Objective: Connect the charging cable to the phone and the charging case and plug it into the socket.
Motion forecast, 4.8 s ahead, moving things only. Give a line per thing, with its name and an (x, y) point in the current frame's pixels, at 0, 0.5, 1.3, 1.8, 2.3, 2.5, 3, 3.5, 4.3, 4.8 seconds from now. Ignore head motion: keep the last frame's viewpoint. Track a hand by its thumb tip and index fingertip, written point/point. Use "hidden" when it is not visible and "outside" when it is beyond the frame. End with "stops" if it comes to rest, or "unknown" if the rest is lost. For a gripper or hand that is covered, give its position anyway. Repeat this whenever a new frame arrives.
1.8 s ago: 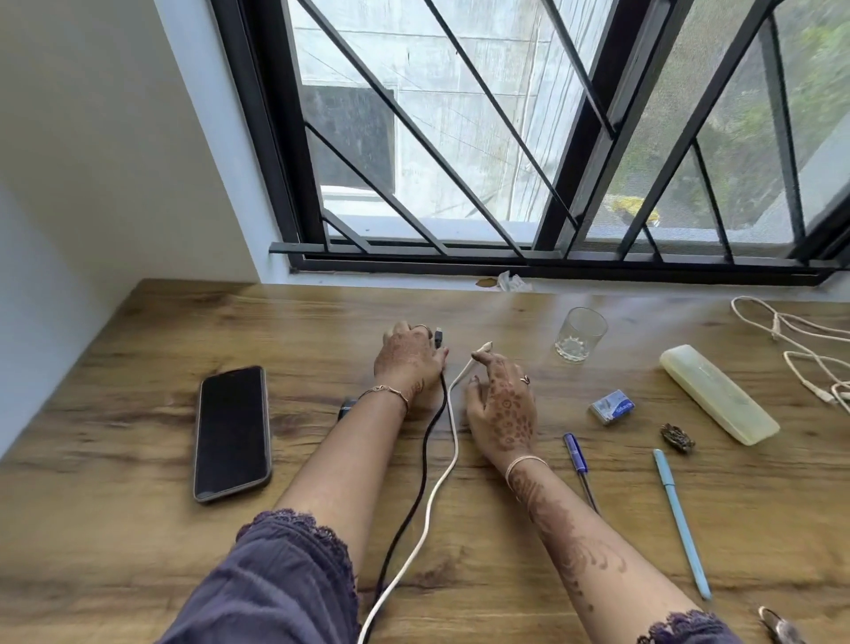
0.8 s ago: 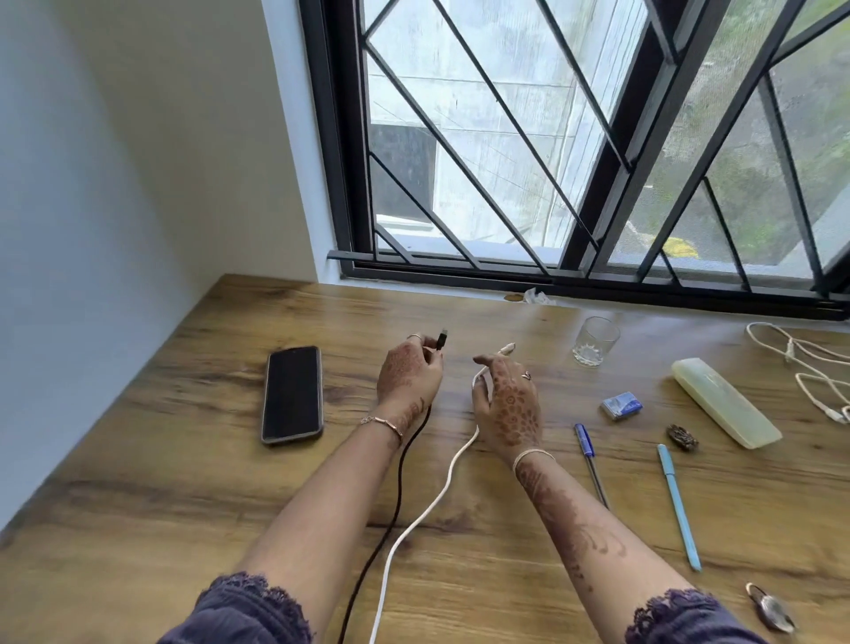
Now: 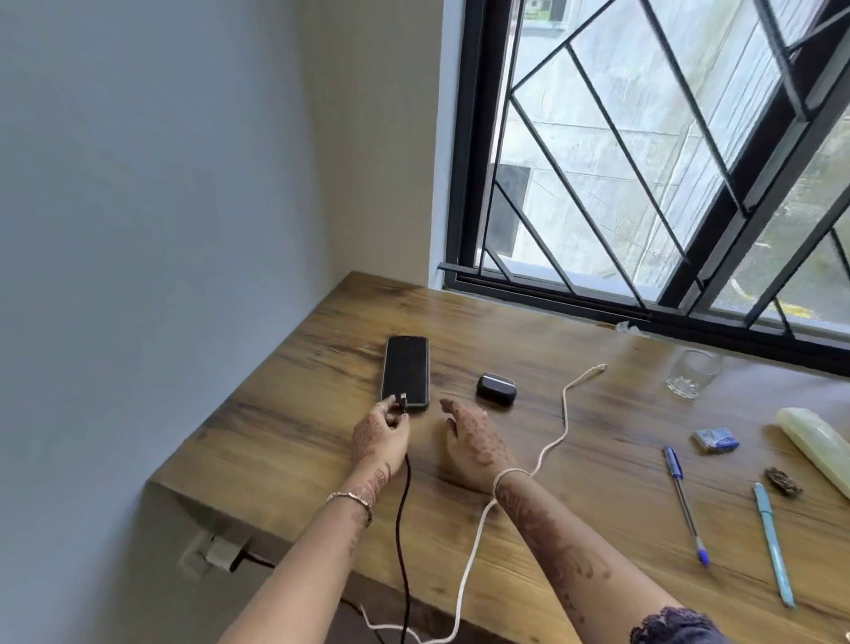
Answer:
black charging cable: (398, 528) (369, 512) (352, 502) (364, 508) (365, 503) (363, 499) (358, 497) stops
left hand: (404, 414)/(391, 396) (388, 408)/(391, 398) (380, 401)/(383, 390) (392, 414)/(385, 413) (398, 405)/(390, 410) (397, 402)/(387, 407) (398, 402)/(386, 404) (397, 403)/(390, 404) (393, 401)/(396, 411) (393, 402)/(395, 411)
right hand: (448, 421)/(437, 398) (435, 405)/(429, 391) (413, 383)/(422, 387) (406, 377)/(418, 380) (407, 378)/(420, 380) (406, 378)/(420, 380) (403, 382)/(421, 383) stops

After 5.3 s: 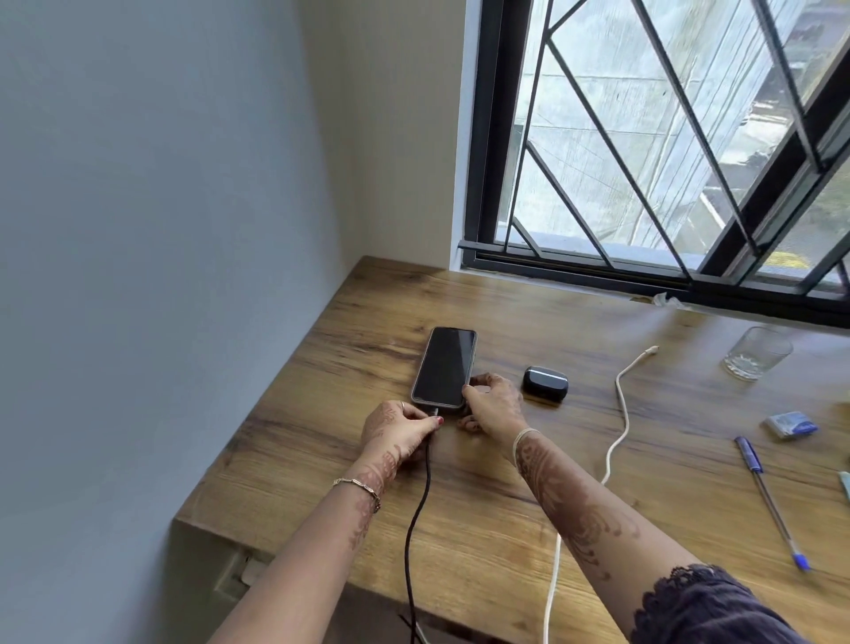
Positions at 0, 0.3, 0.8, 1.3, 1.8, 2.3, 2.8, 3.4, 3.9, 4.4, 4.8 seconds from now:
black charging cable: (412, 526) (410, 533) (428, 475) stops
white charging cable: (607, 467) (607, 467) (607, 467) (607, 467) (607, 467) (633, 464) (548, 506) (540, 514) (541, 502) (543, 507) (547, 508)
left hand: (445, 415)/(433, 424) (439, 414)/(430, 416) (455, 390)/(439, 399) (603, 383)/(587, 370) (664, 349)/(634, 346) (657, 345)/(646, 348) (546, 396)/(541, 409) (533, 398)/(535, 409) (534, 397)/(538, 396) (541, 391)/(538, 401) (542, 394)/(539, 403)
right hand: (464, 384)/(463, 384) (469, 398)/(465, 389) (496, 389)/(488, 386) (653, 388)/(643, 390) (666, 375)/(660, 369) (666, 374)/(666, 366) (557, 382)/(558, 369) (540, 388)/(547, 374) (550, 371)/(545, 369) (549, 373)/(545, 368) (545, 378)/(540, 372)

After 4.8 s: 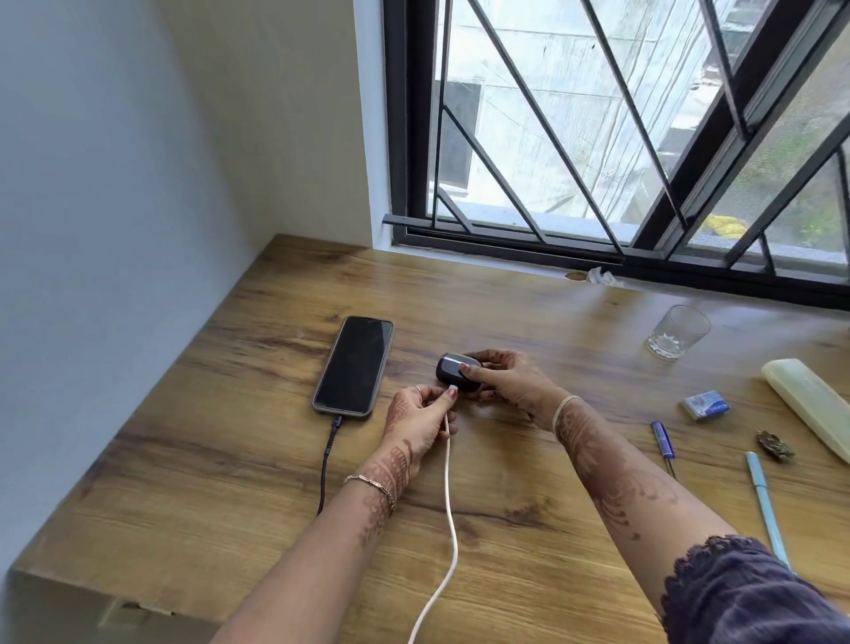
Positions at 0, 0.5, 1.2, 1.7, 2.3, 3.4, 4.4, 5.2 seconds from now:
white charging cable: (450, 518) (454, 515) (450, 519) (450, 521) (474, 519) (494, 455) stops
left hand: (456, 388)/(454, 398) (462, 389)/(455, 405) (455, 402)/(446, 407) (458, 403)/(449, 410) (459, 433)/(437, 434) outside (155, 642)/(179, 610) outside
right hand: (461, 371)/(459, 363) (460, 373)/(454, 360) (453, 381)/(454, 369) (454, 378)/(455, 364) (474, 403)/(499, 383) outside (178, 604)/(186, 594) outside

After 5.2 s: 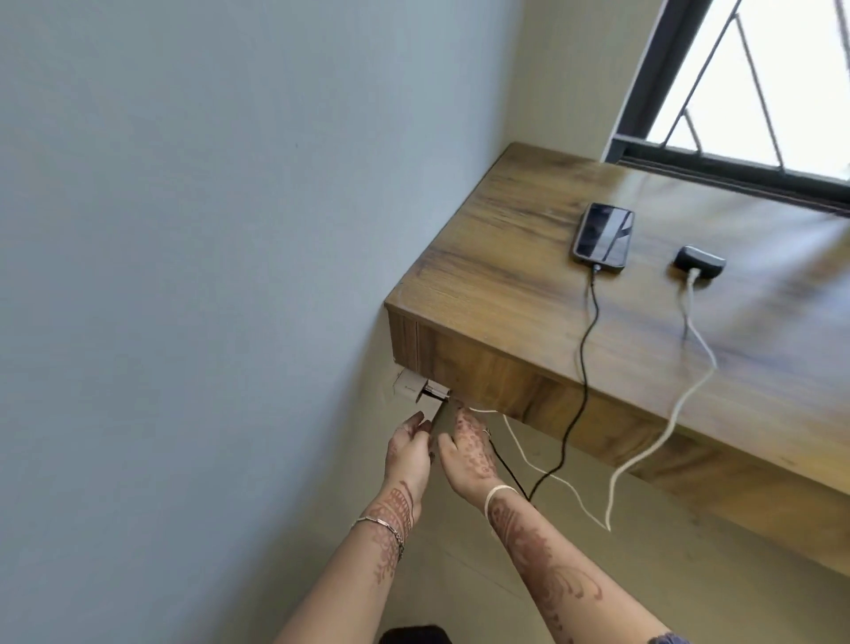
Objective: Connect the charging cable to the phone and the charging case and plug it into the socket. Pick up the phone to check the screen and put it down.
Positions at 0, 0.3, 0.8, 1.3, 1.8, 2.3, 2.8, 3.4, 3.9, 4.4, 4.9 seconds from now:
left hand: (426, 436)/(425, 414) (463, 419)/(467, 397) (550, 319)/(555, 303) (571, 249)/(574, 241) (578, 232)/(577, 226) (578, 226)/(580, 223) (582, 230)/(585, 220) (580, 238)/(586, 228) (584, 237)/(591, 238) stops
right hand: (444, 430)/(457, 396) (488, 430)/(497, 380) (584, 331)/(598, 291) (618, 275)/(641, 249) (629, 253)/(646, 237) (635, 245)/(632, 227) (637, 251)/(638, 230) (630, 236)/(626, 236) (623, 228)/(629, 231) (624, 229)/(627, 227) (640, 229)/(631, 227)

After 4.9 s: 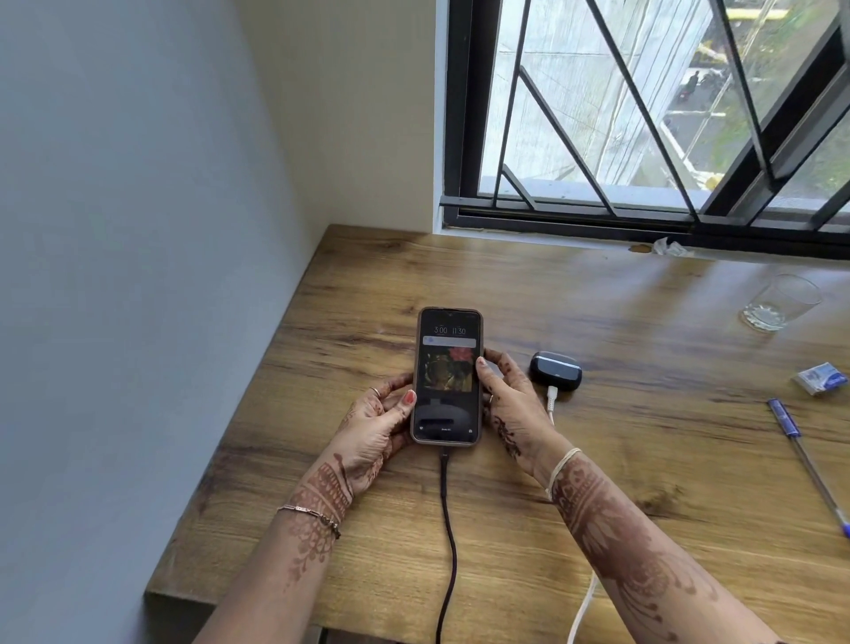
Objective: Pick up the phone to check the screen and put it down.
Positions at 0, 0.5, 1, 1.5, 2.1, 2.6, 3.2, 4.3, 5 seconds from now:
right hand: (476, 361)/(469, 351) (478, 361)/(468, 349) (480, 362)/(469, 347) (480, 361)/(469, 345) (482, 360)/(469, 346) (482, 362)/(470, 347) (478, 365)/(466, 352) (474, 369)/(472, 362) (481, 375)/(480, 365)

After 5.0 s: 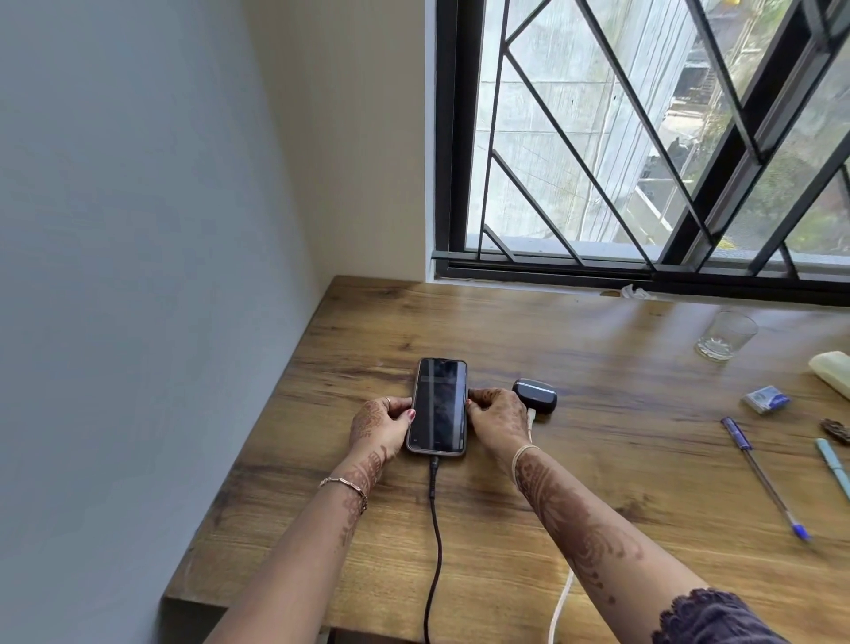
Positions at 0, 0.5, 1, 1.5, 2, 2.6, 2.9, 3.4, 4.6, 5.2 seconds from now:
white charging cable: (563, 598) (563, 598) (563, 598) (563, 598) (583, 551) (582, 563) (586, 564) (584, 565) (577, 555) (575, 556)
black earbud charging case: (535, 396) (535, 396) (535, 396) (535, 393) (556, 408) (563, 416) (563, 416) (563, 417) (549, 399) (544, 403)
left hand: (411, 410)/(412, 401) (428, 401)/(428, 385) (529, 427)/(517, 401) (517, 401)/(512, 380) (537, 417)/(532, 399) (540, 430)/(537, 407) (539, 432)/(536, 408) (539, 431)/(535, 408) (534, 406)/(529, 389) (529, 408)/(519, 396)
right hand: (469, 400)/(469, 392) (502, 403)/(498, 392) (567, 434)/(569, 421) (547, 411)/(553, 377) (565, 430)/(570, 392) (588, 433)/(576, 404) (587, 431)/(575, 402) (588, 432)/(572, 404) (562, 409)/(563, 389) (561, 413)/(561, 391)

